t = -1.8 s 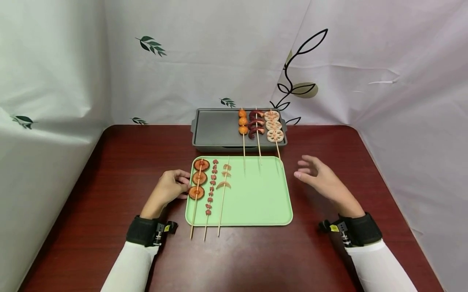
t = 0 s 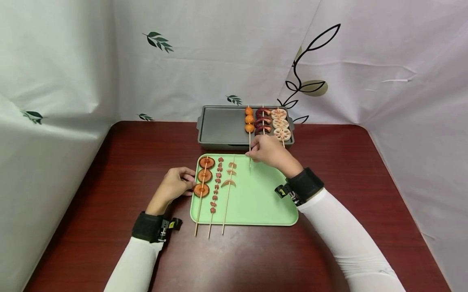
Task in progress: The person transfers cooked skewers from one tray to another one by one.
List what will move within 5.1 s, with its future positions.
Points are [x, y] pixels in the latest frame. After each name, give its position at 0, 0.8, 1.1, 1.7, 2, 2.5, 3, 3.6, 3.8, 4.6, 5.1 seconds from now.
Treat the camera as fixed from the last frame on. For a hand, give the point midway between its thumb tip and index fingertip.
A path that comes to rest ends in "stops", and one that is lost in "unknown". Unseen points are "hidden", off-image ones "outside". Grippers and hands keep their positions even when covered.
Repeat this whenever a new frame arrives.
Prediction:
orange meatball skewer: [249, 120] [249, 121] [246, 121] [241, 119] [237, 123] [239, 136] [247, 150] [246, 168] [247, 171] [242, 176] [243, 176]
right hand: [250, 153] [251, 155] [251, 155] [247, 158] [246, 164] [242, 183] [248, 199] [252, 217] [253, 219] [245, 219] [247, 217]

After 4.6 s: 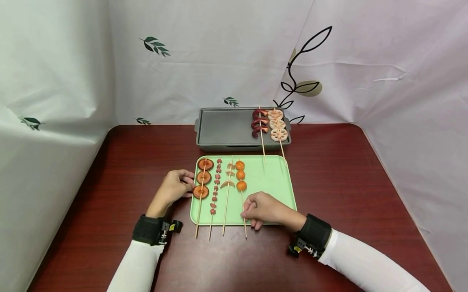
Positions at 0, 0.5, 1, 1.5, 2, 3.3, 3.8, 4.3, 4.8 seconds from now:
dark red octopus tentacle skewer: [260, 122] [260, 122] [260, 122] [260, 122] [260, 122] [260, 123] [260, 116] [256, 121] [251, 136]
right hand: [245, 219] [247, 216] [256, 189] [276, 155] [273, 147] [264, 154] [265, 155] [267, 163] [266, 180]

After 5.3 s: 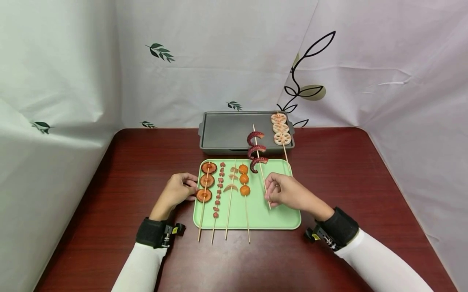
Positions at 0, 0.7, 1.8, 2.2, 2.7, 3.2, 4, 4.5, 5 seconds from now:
dark red octopus tentacle skewer: [257, 148] [258, 169] [261, 180] stops
right hand: [269, 196] [274, 218] [272, 226] [269, 222] [278, 180] [308, 143] [306, 146] [292, 152] [286, 154]

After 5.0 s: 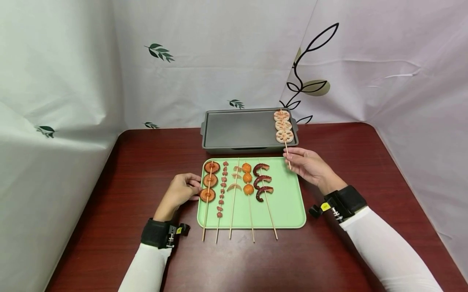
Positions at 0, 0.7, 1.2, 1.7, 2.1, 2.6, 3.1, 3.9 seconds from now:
lotus root slice skewer: [283, 127] [285, 128] [281, 139] [283, 153] [282, 167] [285, 178] [287, 185] [286, 184]
right hand: [289, 152] [290, 161] [290, 177] [293, 195] [293, 209] [294, 221] stops

